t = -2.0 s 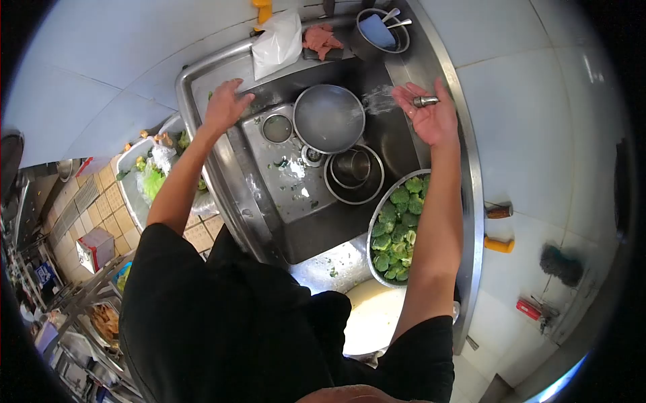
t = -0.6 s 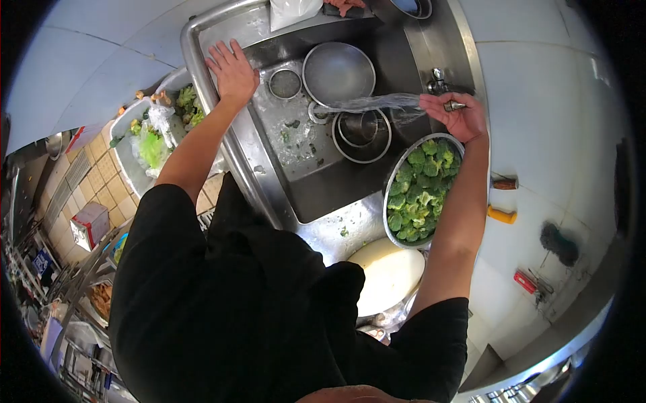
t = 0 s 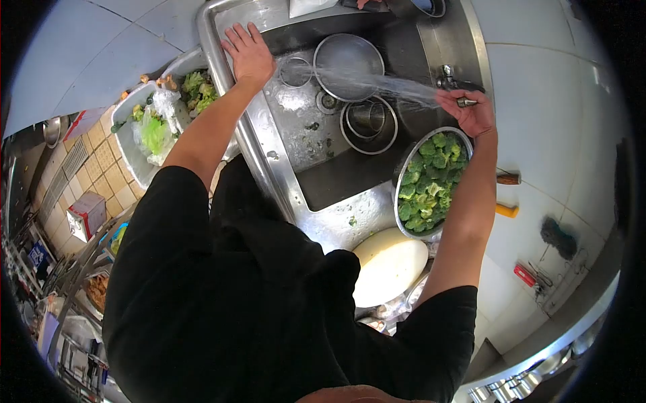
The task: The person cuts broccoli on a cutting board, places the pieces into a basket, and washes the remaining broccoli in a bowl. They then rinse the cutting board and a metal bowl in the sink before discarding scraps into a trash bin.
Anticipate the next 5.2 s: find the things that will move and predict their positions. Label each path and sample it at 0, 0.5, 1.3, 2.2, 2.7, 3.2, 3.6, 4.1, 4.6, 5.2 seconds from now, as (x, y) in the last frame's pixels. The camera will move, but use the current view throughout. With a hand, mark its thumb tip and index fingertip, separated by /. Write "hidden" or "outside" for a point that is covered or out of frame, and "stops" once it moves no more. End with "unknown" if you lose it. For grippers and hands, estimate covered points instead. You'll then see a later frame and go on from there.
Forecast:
white plastic basket of broccoli: hidden hidden hidden hidden hidden (332, 308) (332, 308) (306, 283) (303, 282) (310, 306)
curved metal faucet spout: (471, 96) (482, 103) (474, 93) (466, 84) (479, 79) stops
left hand: (267, 55)/(249, 25) (269, 54)/(249, 24) (270, 57)/(249, 25) (270, 58)/(250, 24) (272, 54)/(255, 23) (295, 27)/(286, 3) (436, 23)/(433, 28) (444, 231)/(447, 230) (337, 273)/(348, 268) (355, 295)/(351, 286)
right hand: (468, 91)/(451, 94) (475, 105)/(462, 116) (479, 80)/(463, 73) (466, 74)/(450, 71) (444, 108)/(443, 109) (427, 149)/(437, 149) (415, 251)/(416, 248) (269, 281)/(259, 284) (263, 277)/(259, 278) (252, 324)/(252, 323)

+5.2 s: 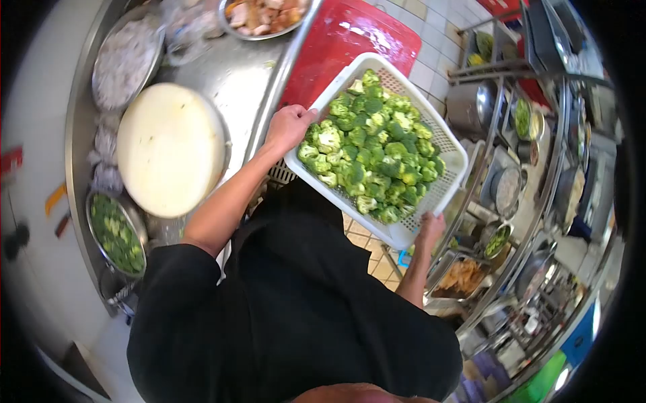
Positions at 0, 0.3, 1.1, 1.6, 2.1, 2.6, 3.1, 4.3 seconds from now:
white plastic basket of broccoli: (376, 151) (354, 151) (283, 107) (283, 102) (274, 80) (271, 109) stops
large pale broccoli floret: (327, 138) (327, 138) (224, 181) (164, 270) (217, 195) (210, 192) stops
handful of broccoli florets: hidden hidden hidden hidden hidden hidden (157, 251) (223, 261)
left hand: (314, 111)/(306, 122) (255, 152)/(253, 166) (238, 221)/(214, 196) (155, 310)/(162, 303) (223, 223)/(196, 216) (175, 252)/(134, 256) (176, 245)/(132, 234) (125, 241)/(111, 233)
right hand: (427, 214)/(428, 210) (444, 198)/(443, 185) (409, 103)/(406, 93) (412, 110)/(411, 97) (398, 72)/(399, 62) (200, 306)/(163, 292) (174, 247)/(152, 215) (167, 291)/(145, 267)

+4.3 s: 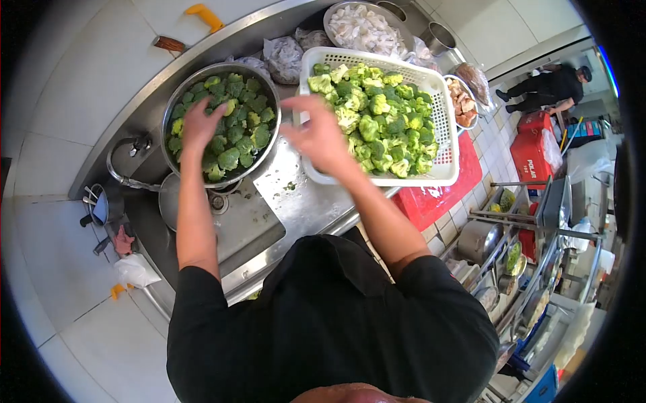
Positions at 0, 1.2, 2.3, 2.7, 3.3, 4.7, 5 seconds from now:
handful of broccoli florets: (224, 109) (321, 88) hidden hidden hidden hidden hidden
handful of broccoli florets: hidden hidden (225, 140) (222, 137) (349, 77) hidden hidden
left hand: (226, 107)/(209, 98) (330, 82)/(316, 57) (219, 121)/(204, 126) (221, 119)/(222, 120) (339, 62)/(330, 46) (213, 98)/(192, 96) (199, 102)/(202, 100)
right hand: (280, 132)/(287, 104) (327, 119)/(336, 72) (237, 167)/(247, 111) (220, 163)/(231, 118) (335, 113)/(354, 58) (211, 123)/(217, 83) (201, 122)/(213, 92)

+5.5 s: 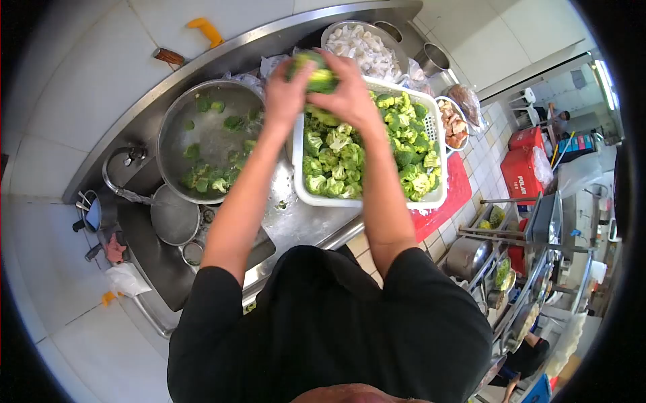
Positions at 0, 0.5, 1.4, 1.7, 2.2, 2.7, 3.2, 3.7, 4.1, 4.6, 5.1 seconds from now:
handful of broccoli florets: (313, 76) (319, 108) hidden hidden hidden hidden hidden hidden hidden hidden hidden
handful of broccoli florets: (210, 178) (210, 178) (246, 156) (234, 160) (277, 99) (348, 155) (348, 155) (348, 155) hidden hidden hidden
small broccoli floret: hidden hidden hidden hidden (233, 161) (233, 161) (236, 159) (233, 152) (329, 116) hidden hidden
small broccoli floret: hidden hidden (213, 117) (213, 117) (213, 117) (213, 117) (213, 117) (213, 117) (213, 117) (213, 127) (264, 120)
left hand: (312, 64)/(300, 59) (290, 99)/(273, 73) (243, 178)/(221, 153) (228, 158)/(217, 148) (280, 113)/(260, 91) (340, 185)/(339, 141) (244, 164)/(236, 151) (233, 147)/(228, 139) (353, 126)/(353, 109) (225, 132)/(218, 122) (278, 122)/(270, 110)
right hand: (310, 98)/(320, 51) (324, 92)/(333, 69) (231, 151)/(239, 136) (211, 137)/(219, 135) (258, 89)/(269, 74) (361, 168)/(371, 145) (378, 122)/(376, 104) (404, 106)/(397, 97) (375, 119)/(379, 103) (369, 116)/(374, 99) (369, 133)/(369, 112)

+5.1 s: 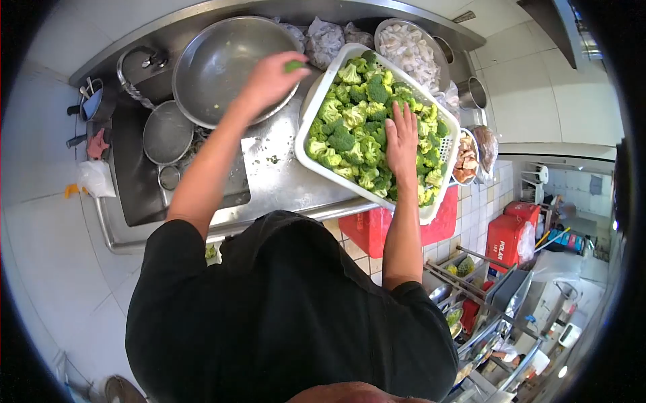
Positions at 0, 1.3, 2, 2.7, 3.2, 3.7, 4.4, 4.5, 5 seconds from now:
large stainless steel bowl: (238, 73) (238, 73) (236, 71) (184, 133) (191, 117) (217, 66) (189, 111) (193, 117) (158, 133)
left hand: (307, 73)/(304, 60) (293, 173)/(299, 150) (190, 81)/(191, 74) (166, 178)/(158, 166) (191, 165)/(186, 158) (232, 129)/(238, 126) (200, 155)/(201, 148) (184, 164)/(163, 164) (154, 163)/(154, 163)
right hand: (388, 122)/(396, 105) (306, 151)/(306, 132) (274, 102)/(279, 103) (224, 118)/(222, 109) (218, 102)/(216, 96) (249, 54)/(249, 55) (224, 106)/(232, 111) (232, 104)/(236, 108) (179, 90)/(182, 92)

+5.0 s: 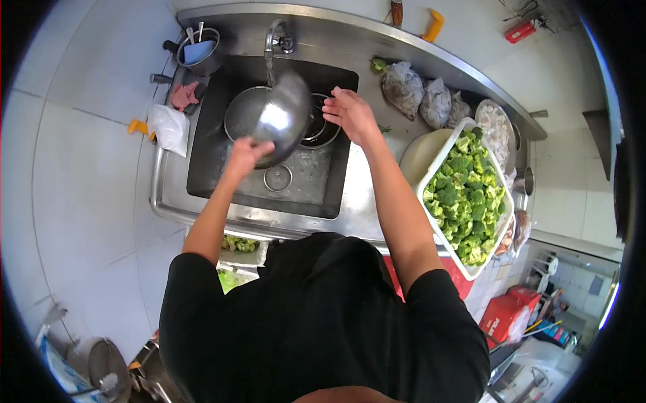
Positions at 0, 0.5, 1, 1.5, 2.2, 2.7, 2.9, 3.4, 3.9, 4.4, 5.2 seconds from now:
white plastic basket of broccoli: (466, 197) (466, 197) (466, 197) (466, 197) (466, 197) (466, 197) (466, 197) (461, 200) (461, 206) (460, 221) (419, 317)
large stainless steel bowl: (282, 119) (284, 117) (235, 124) (261, 119) (270, 118) (270, 118) (270, 118) (270, 118) (270, 118) (270, 118) hidden
small green broccoli scrap: (385, 129) (380, 128) (331, 78) (313, 160) hidden hidden hidden hidden hidden hidden hidden
dark green broccoli floret: (378, 65) (378, 65) (378, 65) (376, 77) (463, 175) (467, 171) (467, 171) hidden hidden hidden hidden
left hand: (270, 147)/(265, 146) (272, 106)/(273, 108) (224, 127)/(216, 126) (263, 142)/(257, 141) (273, 57)/(280, 61) (272, 38)/(272, 44) (270, 34)/(272, 37) (298, 71)/(297, 68) (449, 152)/(444, 153) (459, 148)/(451, 144) (451, 283)/(445, 270)
right hand: (337, 92)/(335, 95) (377, 130)/(388, 123) (328, 81)/(330, 77) (368, 79)/(373, 74) (448, 182)/(458, 168) (489, 160)/(500, 157) (468, 138)/(476, 132) (504, 234)/(508, 235) (475, 277)/(474, 274) (468, 305)/(462, 301) (408, 376)/(408, 372)

